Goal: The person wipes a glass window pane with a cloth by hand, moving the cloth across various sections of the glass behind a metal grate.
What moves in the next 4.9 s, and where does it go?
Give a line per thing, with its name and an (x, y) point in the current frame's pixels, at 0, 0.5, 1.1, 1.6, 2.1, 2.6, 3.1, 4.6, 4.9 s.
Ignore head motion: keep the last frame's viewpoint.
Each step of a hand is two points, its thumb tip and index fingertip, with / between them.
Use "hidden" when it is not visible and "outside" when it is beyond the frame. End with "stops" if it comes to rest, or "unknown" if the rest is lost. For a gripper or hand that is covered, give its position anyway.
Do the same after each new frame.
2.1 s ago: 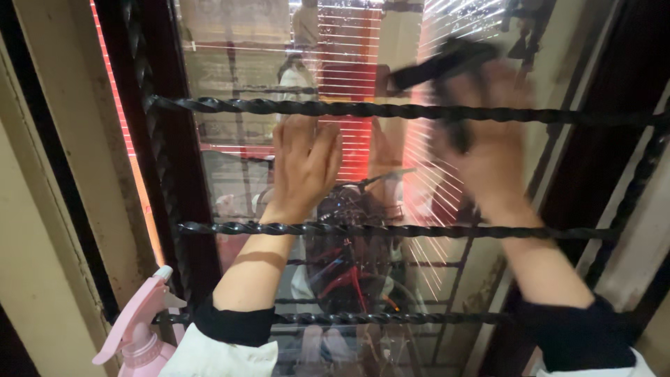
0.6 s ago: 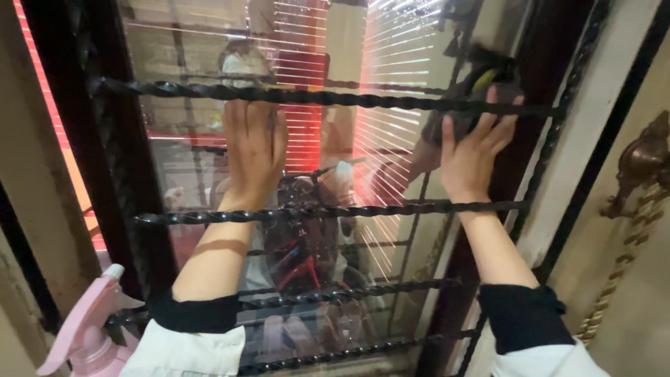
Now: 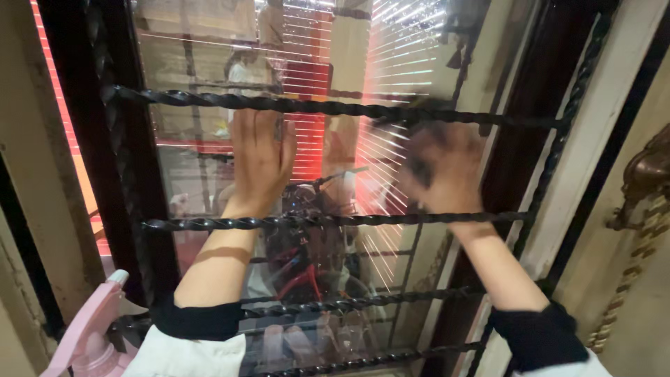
dark grey and yellow cloth: (434, 141) (456, 167) (465, 122) (365, 95) (452, 28) (391, 68) (461, 84) (306, 65) (290, 82)
left hand: (289, 126)/(280, 108) (292, 128)/(280, 105) (255, 110)/(233, 78) (310, 148)/(309, 121) (282, 132)/(281, 106) (275, 137)/(271, 117) (243, 110)/(227, 82) (343, 117)/(344, 76) (325, 120)/(317, 85)
right hand: (401, 174)/(417, 137) (430, 208)/(456, 164) (419, 153)/(476, 114) (345, 144)/(347, 99) (402, 58)/(443, 13) (355, 126)/(376, 70) (418, 114)/(469, 87) (414, 110)/(443, 82) (409, 116)/(432, 89)

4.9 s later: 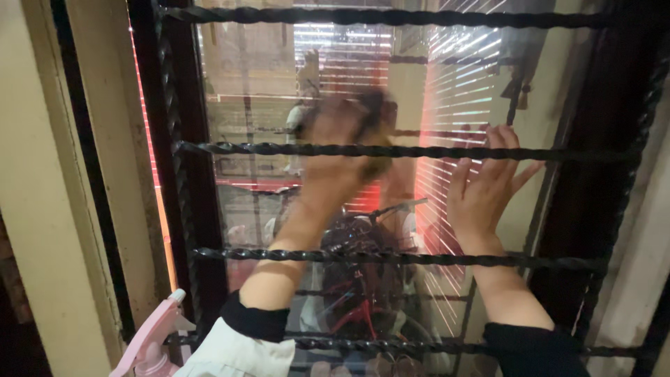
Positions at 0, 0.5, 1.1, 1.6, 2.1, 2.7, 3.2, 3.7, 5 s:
dark grey and yellow cloth: (349, 128) (253, 131) (455, 134) (521, 155) (348, 151) (260, 155) (261, 156) (267, 161) (426, 242)
left hand: (379, 160)/(373, 131) (301, 160)/(260, 122) (500, 179)/(494, 119) (538, 196)/(556, 171) (376, 190)/(370, 139) (298, 173)/(261, 145) (298, 175)/(262, 147) (306, 187)/(278, 151) (418, 285)/(450, 266)
right hand: (465, 156)/(490, 129) (480, 150)/(511, 122) (556, 151)/(589, 127) (630, 179)/(614, 139) (471, 171)/(480, 135) (388, 211)/(386, 192) (419, 193)/(415, 185) (451, 184)/(458, 179) (494, 172)/(489, 167)

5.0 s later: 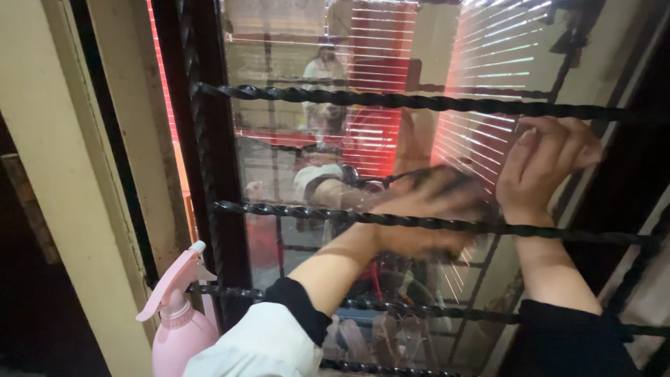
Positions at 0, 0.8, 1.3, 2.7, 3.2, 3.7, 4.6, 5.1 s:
dark grey and yellow cloth: (445, 209) (279, 62) (445, 263) (282, 96) (447, 263) (274, 68) (353, 108) (410, 151)
left hand: (433, 253)/(469, 236) (335, 91)/(294, 44) (420, 283)/(453, 287) (319, 115)/(291, 82) (434, 289)/(457, 281) (327, 98)/(288, 43) (365, 154)/(373, 105) (414, 192)/(435, 154)
right hand: (530, 138)/(525, 132) (526, 139)/(515, 130) (527, 137)/(519, 130) (419, 194)/(407, 176) (551, 136)/(547, 115) (544, 139)/(529, 134) (533, 148)/(523, 143) (456, 163)/(455, 152)

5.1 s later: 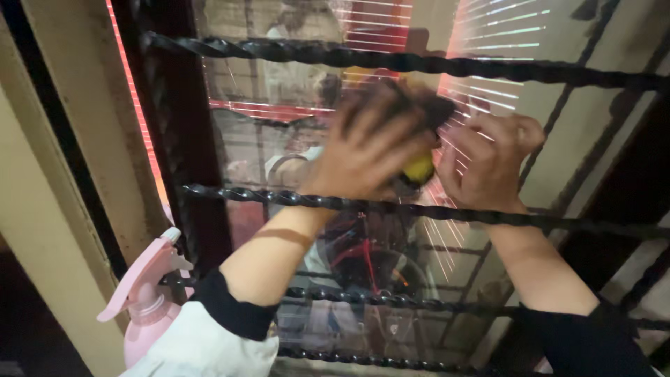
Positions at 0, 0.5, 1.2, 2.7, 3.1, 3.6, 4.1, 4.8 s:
dark grey and yellow cloth: (400, 131) (420, 151) (588, 89) (577, 95) (344, 219) (607, 113) (485, 141) (607, 96)
left hand: (404, 176)/(428, 135) (400, 161)/(412, 127) (310, 102)/(288, 67) (319, 111)/(300, 77) (319, 111)/(300, 79) (291, 98)/(275, 78) (251, 87)/(232, 73) (304, 104)/(282, 69)
right hand: (450, 145)/(450, 133) (396, 216)/(379, 172) (523, 126)/(602, 82) (523, 117)/(611, 77) (362, 261)/(315, 243) (563, 136)/(654, 106) (437, 170)/(465, 123) (552, 121)/(625, 83)

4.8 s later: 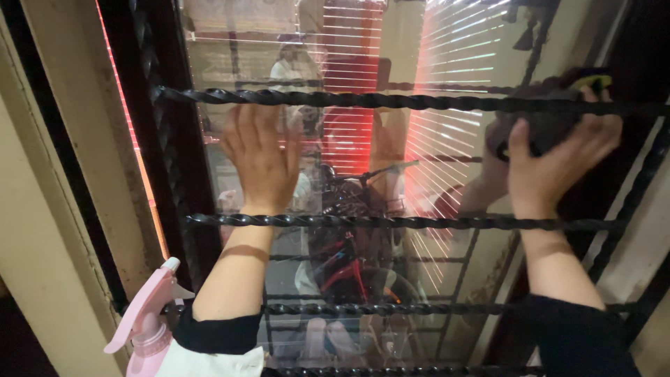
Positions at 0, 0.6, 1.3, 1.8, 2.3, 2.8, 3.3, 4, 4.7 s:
dark grey and yellow cloth: (552, 115) (492, 134) (419, 146) (382, 151) (269, 70) (405, 235) (326, 158) (341, 239) (408, 232)
left hand: (295, 131)/(275, 103) (369, 192)/(387, 162) (305, 117)/(294, 95) (390, 205)/(407, 182) (299, 88)/(271, 57) (394, 281)/(432, 266) (348, 191)/(352, 151) (330, 265)/(359, 265) (405, 262)/(437, 245)
right hand: (510, 137)/(564, 104) (459, 155)/(497, 123) (396, 189)/(407, 142) (377, 195)/(397, 173) (504, 122)/(514, 100) (493, 144)/(494, 125) (441, 156)/(437, 141) (419, 161)/(427, 134) (516, 136)/(532, 114)

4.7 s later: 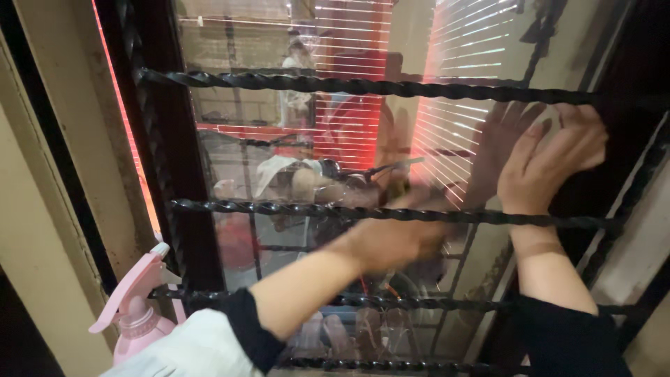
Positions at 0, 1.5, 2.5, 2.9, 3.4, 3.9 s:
dark grey and yellow cloth: (417, 225) (258, 75) (255, 61) (417, 256) (277, 53) (387, 253)
left hand: (413, 256)/(446, 239) (290, 104)/(261, 72) (295, 79)/(253, 52) (407, 276)/(430, 278) (316, 82)/(283, 37) (360, 270)/(391, 264)
right hand: (534, 130)/(552, 107) (499, 133)/(489, 108) (505, 138)/(527, 108) (512, 139)/(531, 116) (497, 142)/(510, 119) (485, 145)/(494, 129)

